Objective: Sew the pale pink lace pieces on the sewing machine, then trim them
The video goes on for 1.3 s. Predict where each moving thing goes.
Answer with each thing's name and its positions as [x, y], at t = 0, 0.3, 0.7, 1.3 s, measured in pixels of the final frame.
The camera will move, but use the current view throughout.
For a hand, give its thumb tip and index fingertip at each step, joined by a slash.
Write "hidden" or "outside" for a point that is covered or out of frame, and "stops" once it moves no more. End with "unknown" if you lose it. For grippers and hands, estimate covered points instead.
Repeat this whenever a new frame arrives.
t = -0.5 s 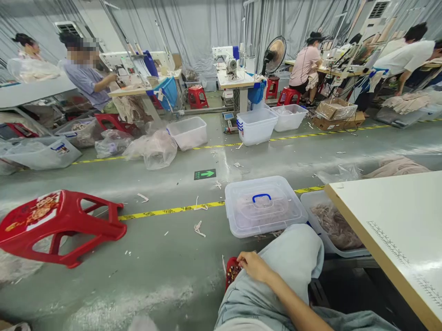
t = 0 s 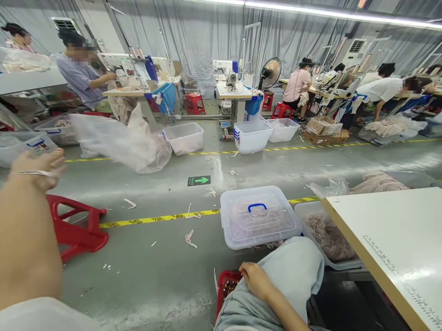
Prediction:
right hand: [245, 272]/[239, 273] [250, 268]/[241, 268] [267, 264]/[259, 262] outside

